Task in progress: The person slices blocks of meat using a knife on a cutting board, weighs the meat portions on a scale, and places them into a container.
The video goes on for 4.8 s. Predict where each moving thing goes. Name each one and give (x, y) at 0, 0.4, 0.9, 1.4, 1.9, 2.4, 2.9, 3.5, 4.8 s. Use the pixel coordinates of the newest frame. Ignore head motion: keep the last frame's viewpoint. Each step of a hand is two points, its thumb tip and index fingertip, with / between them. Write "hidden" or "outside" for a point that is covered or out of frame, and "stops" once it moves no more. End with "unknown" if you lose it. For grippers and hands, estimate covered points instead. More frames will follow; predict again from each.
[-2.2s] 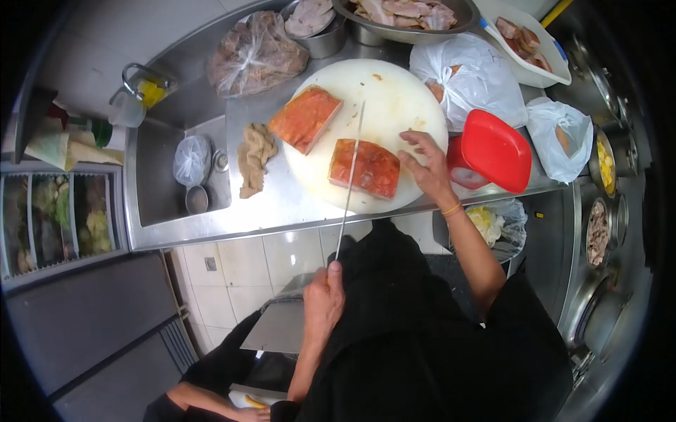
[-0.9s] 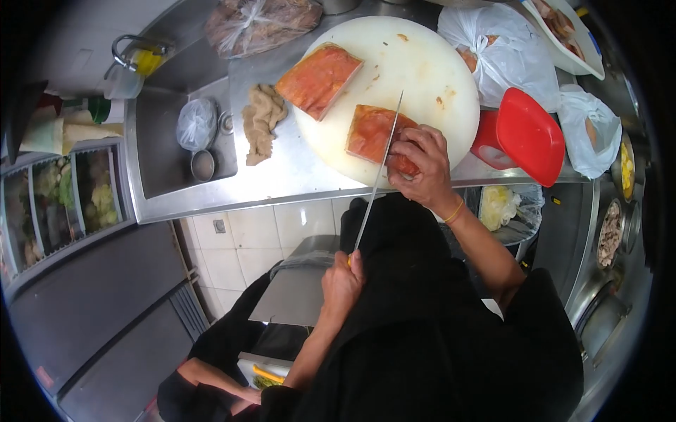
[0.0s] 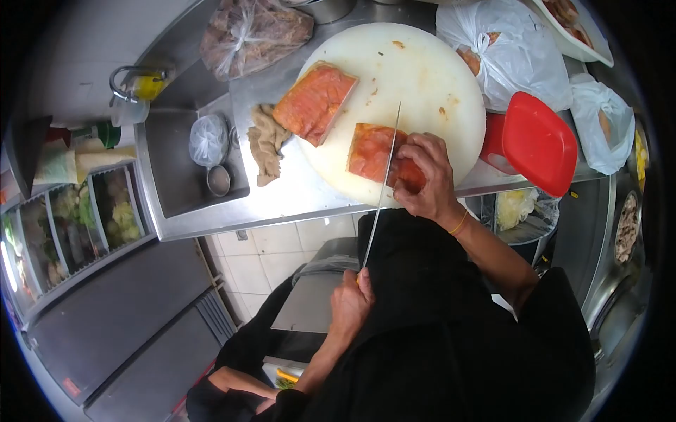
long knife with yellow handle: (379, 207) (378, 197) (376, 206) (378, 202) (379, 204) (380, 197) (382, 203) (381, 204) (360, 157)
small block of pork belly: (369, 151) (369, 149) (369, 159) (369, 159) (369, 159) (369, 159) (369, 159) (369, 159) (343, 143)
left hand: (362, 268)/(357, 282) (365, 260)/(355, 279) (364, 261)/(351, 282) (364, 260)/(353, 280) (366, 259)/(354, 275) (361, 246)/(363, 283) (366, 249)/(360, 282) (369, 245)/(362, 275) (342, 204)/(332, 235)
right hand: (404, 178)/(404, 155) (406, 177)/(404, 153) (399, 152)/(406, 141) (333, 91)/(343, 43) (332, 92)/(347, 41) (333, 94)/(342, 47) (336, 91)/(351, 45) (335, 98)/(349, 48) (426, 182)/(411, 155)

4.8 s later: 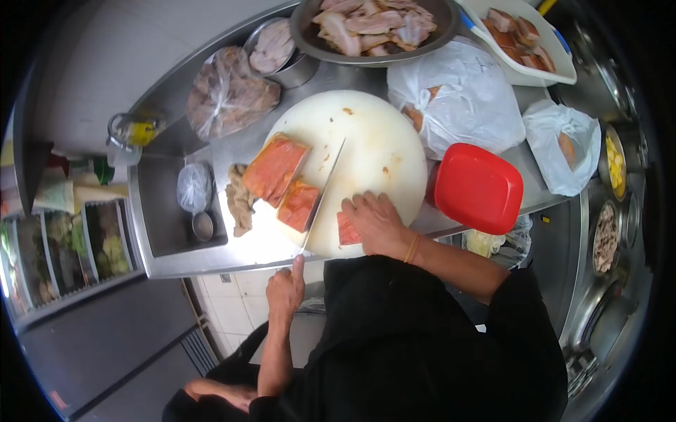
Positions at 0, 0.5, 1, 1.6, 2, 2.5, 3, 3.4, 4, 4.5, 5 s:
long knife with yellow handle: (315, 215) (316, 207) (311, 238) (292, 289) (304, 286) (290, 291) (287, 286) (281, 271) (312, 242) (326, 247) (334, 257)
small block of pork belly: (354, 227) (440, 191) (483, 184) (487, 188) (487, 188) (487, 188) (485, 185) (447, 178) (355, 204) stops
left hand: (298, 256)/(293, 282) (301, 252)/(294, 279) (295, 283)/(300, 305) (286, 319)/(303, 333) (295, 315)/(312, 327) (285, 319)/(301, 330) (282, 318)/(302, 334) (279, 308)/(302, 328) (302, 293)/(313, 317) (311, 301)/(321, 323) (318, 311)/(322, 331)
right hand: (369, 235)/(354, 214) (441, 209)/(450, 168) (481, 204)/(489, 161) (356, 251)/(352, 245) (355, 243)/(351, 240) (507, 271)/(507, 263) (486, 215)/(502, 170) (443, 202)/(440, 157) (347, 211)/(345, 181) (343, 206)/(347, 185) (344, 205)/(348, 184)

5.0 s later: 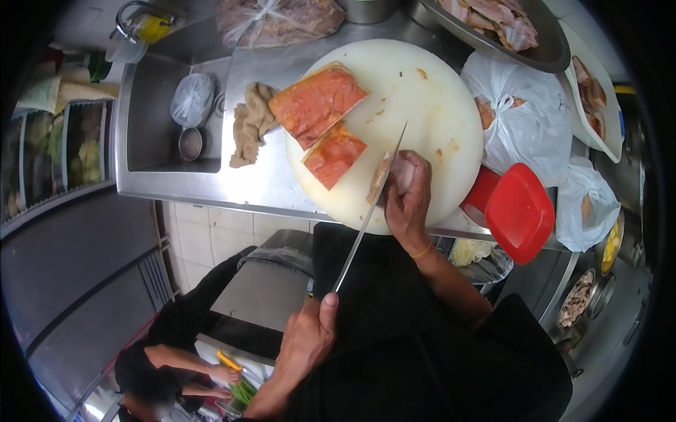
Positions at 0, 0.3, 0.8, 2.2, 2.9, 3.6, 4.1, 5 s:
long knife with yellow handle: (361, 232) (361, 233) (375, 197) (379, 193) (366, 219) (380, 194) (374, 198) (376, 201)
left hand: (331, 293)/(322, 313) (330, 298)/(320, 316) (349, 252)/(339, 278) (347, 251)/(337, 281) (337, 279)/(327, 303) (348, 252)/(340, 279) (348, 249)/(337, 277) (347, 259)/(335, 284)

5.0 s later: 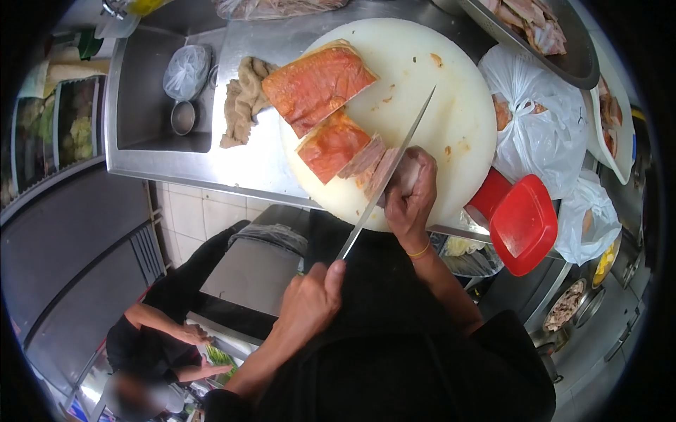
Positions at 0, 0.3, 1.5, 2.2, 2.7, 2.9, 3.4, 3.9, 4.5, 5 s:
long knife with yellow handle: (375, 198) (381, 180) (357, 199) (269, 217) (265, 221) (279, 220) (274, 225) (266, 241) (273, 243) (298, 270)
small block of pork belly: (401, 177) (402, 175) (393, 175) (394, 179) (394, 179) (394, 179) (391, 186) (403, 165) (527, 222) (527, 220)
thin pork slices: (367, 161) (367, 161) (367, 161) (373, 154) outside outside hidden hidden hidden hidden
left hand: (340, 261)/(325, 283) (346, 240)/(333, 266) (327, 244)/(316, 262) (261, 275)/(281, 287) (257, 268)/(277, 289) (266, 270)/(280, 290) (260, 278)/(277, 294) (254, 285)/(274, 299) (255, 283)/(269, 294) (272, 302)/(275, 308)
right hand: (393, 176)/(411, 150) (393, 177)/(409, 152) (400, 169)/(411, 150) (390, 157)/(391, 141) unknown

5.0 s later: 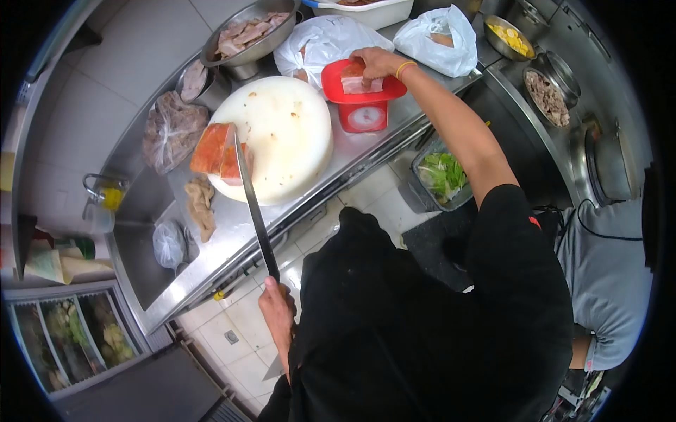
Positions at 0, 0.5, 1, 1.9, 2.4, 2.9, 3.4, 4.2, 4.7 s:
long knife with yellow handle: (262, 234) (265, 245) (271, 215) (276, 144) (286, 135) (285, 141) (252, 177) (217, 257) (219, 232)
small block of pork belly: (361, 78) (361, 78) (358, 77) outside outside outside outside hidden hidden
small block of pork belly: (236, 164) (236, 164) (236, 164) (236, 164) (236, 164) (236, 164) (236, 164) (253, 164) (298, 78)
left hand: (264, 276)/(286, 299) (268, 284)/(288, 307) (273, 258)/(297, 279) (301, 170)/(328, 187) (317, 149)/(349, 159) (316, 159)/(347, 168) (273, 200)/(299, 219) (234, 295)/(263, 303) (231, 268)/(258, 282)
right hand: (369, 88)/(351, 60) (360, 82)/(350, 52) (367, 89)/(351, 60) outside (362, 5)/outside (368, 3)/outside outside (262, 170)/(241, 153) (307, 89)/(294, 69)

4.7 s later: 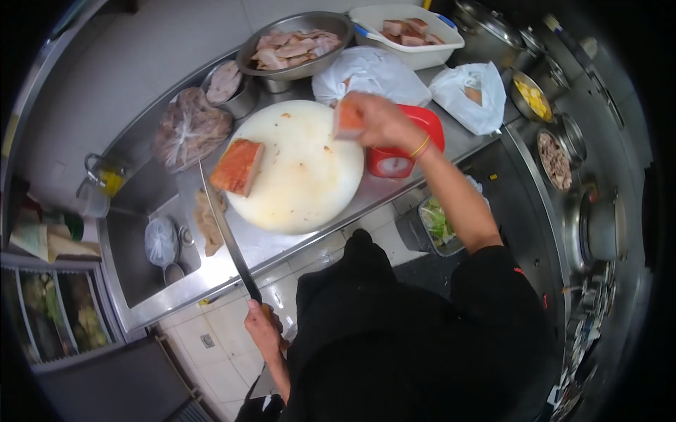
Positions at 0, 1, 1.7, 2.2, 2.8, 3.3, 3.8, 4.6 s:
long knife with yellow handle: (238, 260) (252, 259) (252, 250) (278, 230) (286, 228) (290, 229) (278, 235) (293, 218)
small block of pork belly: (349, 119) (404, 127) (377, 116) (304, 182) (301, 178) (300, 168) (294, 186) (289, 181)
left hand: (248, 299)/(271, 313) (256, 303)/(277, 320) (256, 290)/(275, 308) (280, 269)/(296, 294) (286, 265)/(302, 290) (291, 264)/(306, 293) (280, 272)/(301, 297) (297, 256)/(313, 286)
right hand: (356, 134)/(347, 110) (398, 137)/(387, 96) (365, 113)/(362, 104) (296, 174)/(298, 155) (302, 195)/(286, 157) (301, 136)/(308, 141) (288, 176)/(284, 168) (288, 179)/(282, 163)

